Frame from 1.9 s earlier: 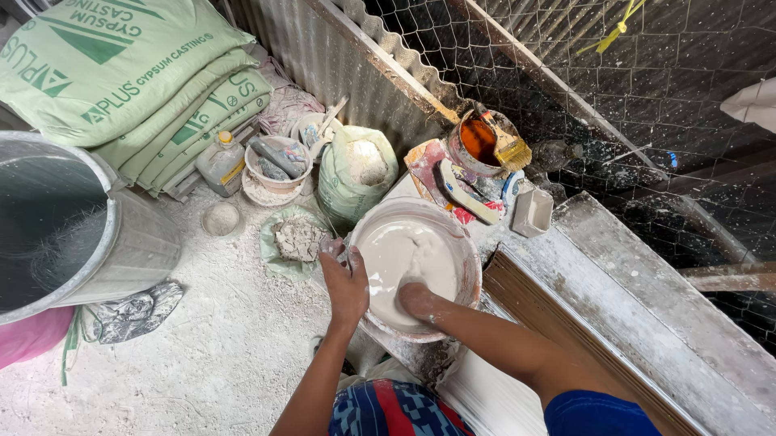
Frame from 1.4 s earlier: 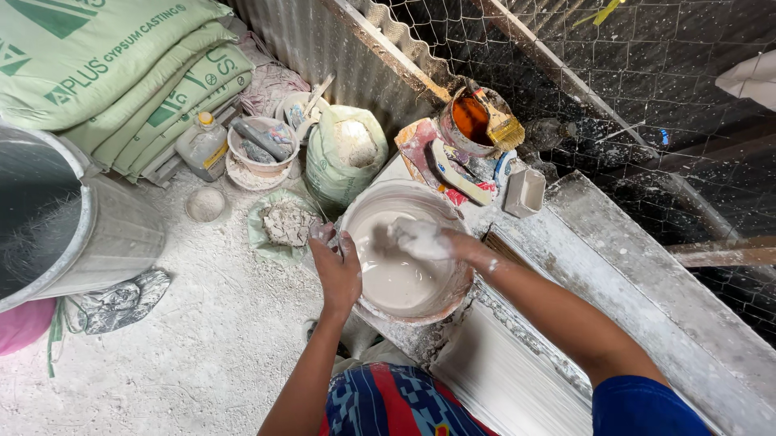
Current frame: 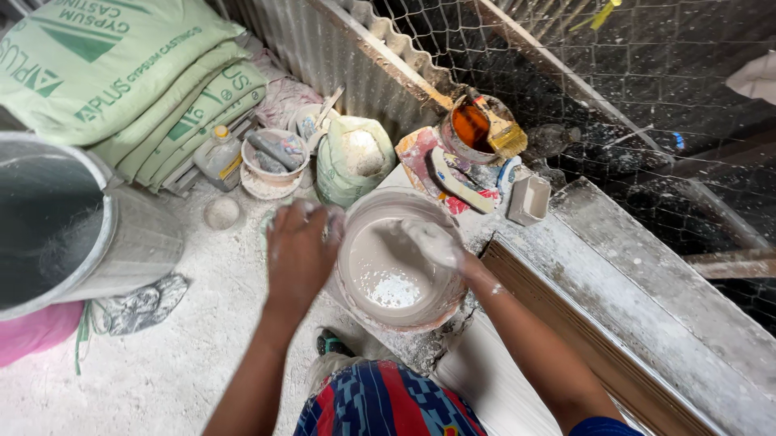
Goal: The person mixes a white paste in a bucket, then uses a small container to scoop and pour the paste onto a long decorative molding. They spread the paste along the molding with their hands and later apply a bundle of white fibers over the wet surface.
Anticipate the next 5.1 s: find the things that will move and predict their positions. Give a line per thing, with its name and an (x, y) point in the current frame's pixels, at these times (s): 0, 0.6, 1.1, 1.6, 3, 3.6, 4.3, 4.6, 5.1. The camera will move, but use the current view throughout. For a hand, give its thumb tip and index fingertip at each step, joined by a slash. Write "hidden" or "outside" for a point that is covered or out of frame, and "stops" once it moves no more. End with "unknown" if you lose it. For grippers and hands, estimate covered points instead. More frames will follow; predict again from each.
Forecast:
left hand: (338, 223)/(332, 218) (322, 218)/(307, 210) (360, 246)/(336, 236) (361, 247)/(335, 235) (360, 249)/(340, 243) (362, 246)/(331, 241) (359, 248)/(342, 239) stops
right hand: (402, 224)/(385, 223) (374, 296)/(376, 275) (382, 255)/(382, 243) (390, 287)/(394, 283) (398, 264)/(400, 265) (403, 253)/(402, 252) (390, 290)/(389, 286) (391, 257)/(388, 252) (398, 300)/(396, 293)

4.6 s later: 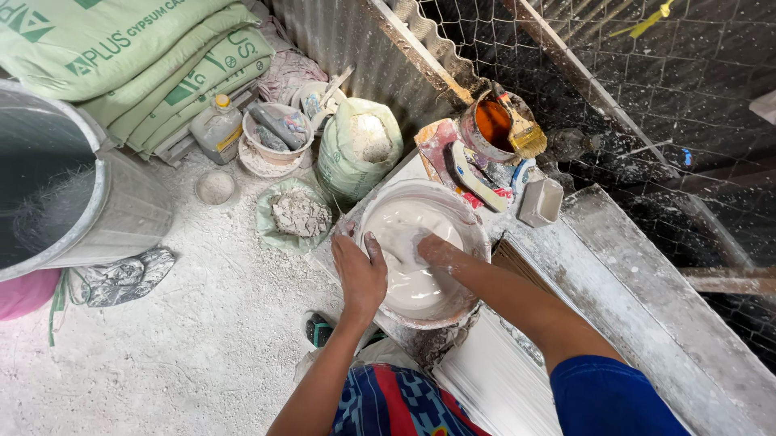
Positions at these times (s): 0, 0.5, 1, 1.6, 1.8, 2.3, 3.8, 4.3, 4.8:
small rectangular plastic scoop container: (541, 202) (541, 202) (541, 202) (541, 202) (541, 202) (541, 202) (492, 184) (532, 218) (391, 233)
left hand: (372, 238)/(354, 227) (371, 237)/(351, 226) (369, 239)/(351, 229) (367, 236)/(349, 224) (368, 236)/(349, 227) (365, 236)/(345, 221) (483, 186)/(469, 181) (515, 216)/(503, 204) (383, 226)/(356, 207)
right hand: (394, 247)/(391, 241) (397, 290)/(395, 283) (398, 251)/(398, 239) (370, 281)/(381, 272) (374, 288)/(383, 281) (402, 222)/(408, 228) (599, 393)/(595, 384) (582, 346)/(579, 341) (541, 324)/(536, 319)

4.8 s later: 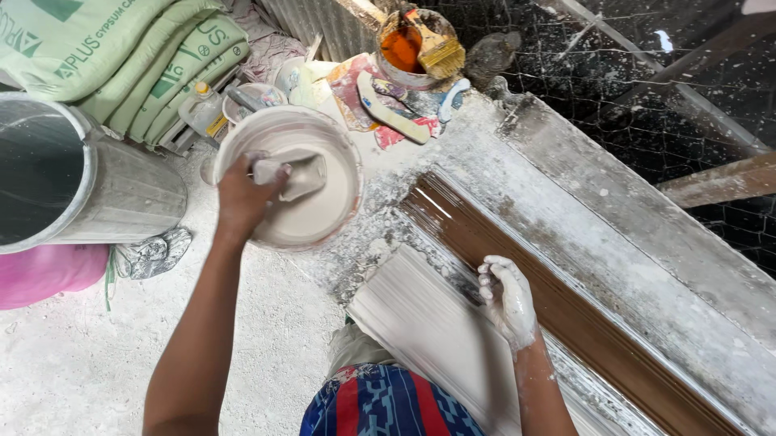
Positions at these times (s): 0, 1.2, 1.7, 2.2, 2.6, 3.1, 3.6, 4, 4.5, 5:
small rectangular plastic scoop container: (295, 176) (310, 180) (331, 149) (431, 184) (414, 188) (410, 189) (428, 198) (478, 230) (572, 290) (707, 405)
left hand: (288, 170)/(264, 155) (292, 174)/(286, 166) (299, 152)/(307, 143) (407, 181)/(410, 174) (395, 187)/(391, 175) (393, 190)/(389, 178) (414, 199)/(407, 182) (463, 228)/(462, 209) (556, 284)/(555, 266) (695, 395)/(700, 376)
right hand: (495, 266)/(490, 261) (494, 280)/(488, 274) (508, 295)/(503, 287) (537, 337)/(534, 328) (542, 355)/(539, 345) (541, 352)/(537, 342) (540, 372)/(537, 361) (556, 424)/(554, 414) outside outside

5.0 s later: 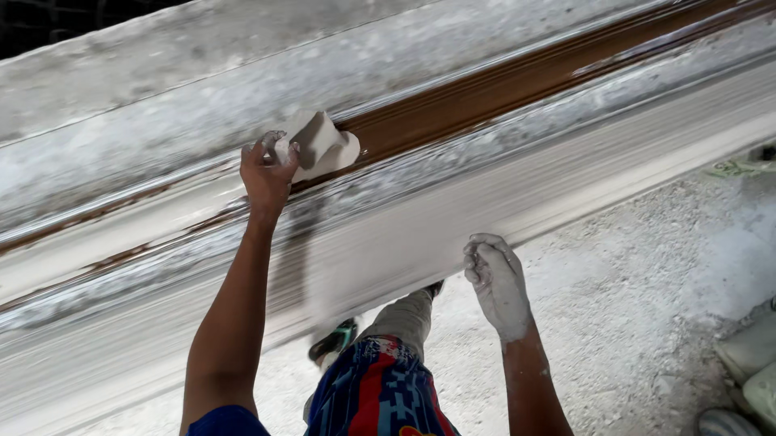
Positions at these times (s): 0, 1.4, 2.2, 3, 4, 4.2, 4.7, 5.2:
small rectangular plastic scoop container: (313, 143) outside outside (447, 113) outside outside outside outside
left hand: (296, 149)/(281, 135) (661, 34)/(645, 19) (707, 30)/(691, 17) (447, 125)/(424, 122) (79, 260)/(39, 246) outside outside outside
right hand: (484, 248)/(475, 241) (741, 26)/(732, 22) (728, 37)/(725, 22) (559, 83)/(552, 67) (249, 160)/(234, 154) (199, 182)/(184, 178) (71, 228)/(52, 225) (58, 235)/(43, 235)

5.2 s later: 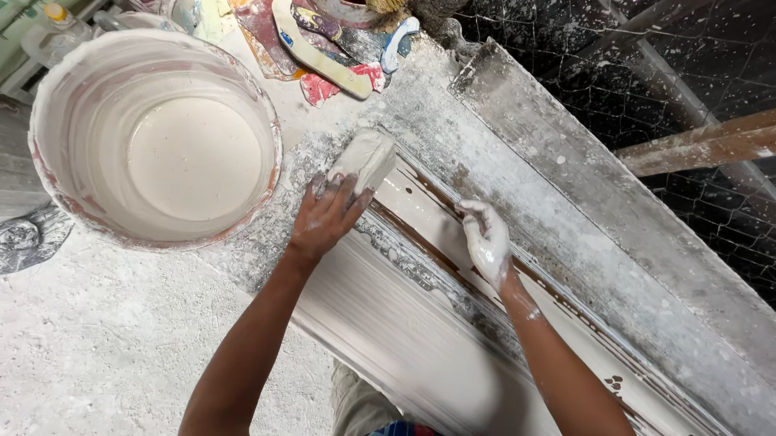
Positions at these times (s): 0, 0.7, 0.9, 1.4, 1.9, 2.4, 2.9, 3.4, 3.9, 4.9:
small rectangular plastic scoop container: (365, 162) (289, 212) (276, 222) stops
left hand: (350, 202)/(368, 188) (270, 229)/(254, 240) (247, 238)/(213, 239) (396, 178)/(363, 156) (441, 213)/(395, 198) (577, 339)/(545, 324) (697, 424)/(665, 411) outside outside outside
right hand: (470, 219)/(463, 206) (400, 128)/(396, 152) (383, 110)/(360, 122) (388, 159)/(372, 137) (425, 207)/(410, 181) (576, 338)/(564, 314) outside/(696, 416) outside outside outside

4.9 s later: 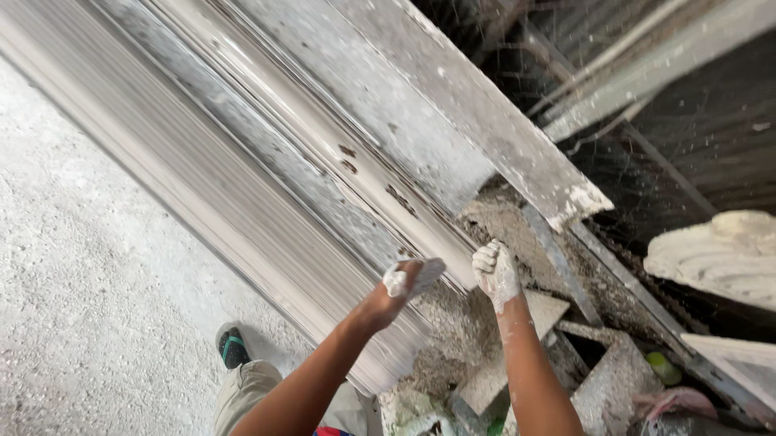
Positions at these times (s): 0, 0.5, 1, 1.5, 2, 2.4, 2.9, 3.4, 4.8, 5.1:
left hand: (416, 265)/(436, 268) (270, 105)/(313, 122) outside outside outside outside outside outside outside outside
right hand: (494, 236)/(498, 248) (384, 114)/(386, 124) outside outside outside outside outside outside outside outside

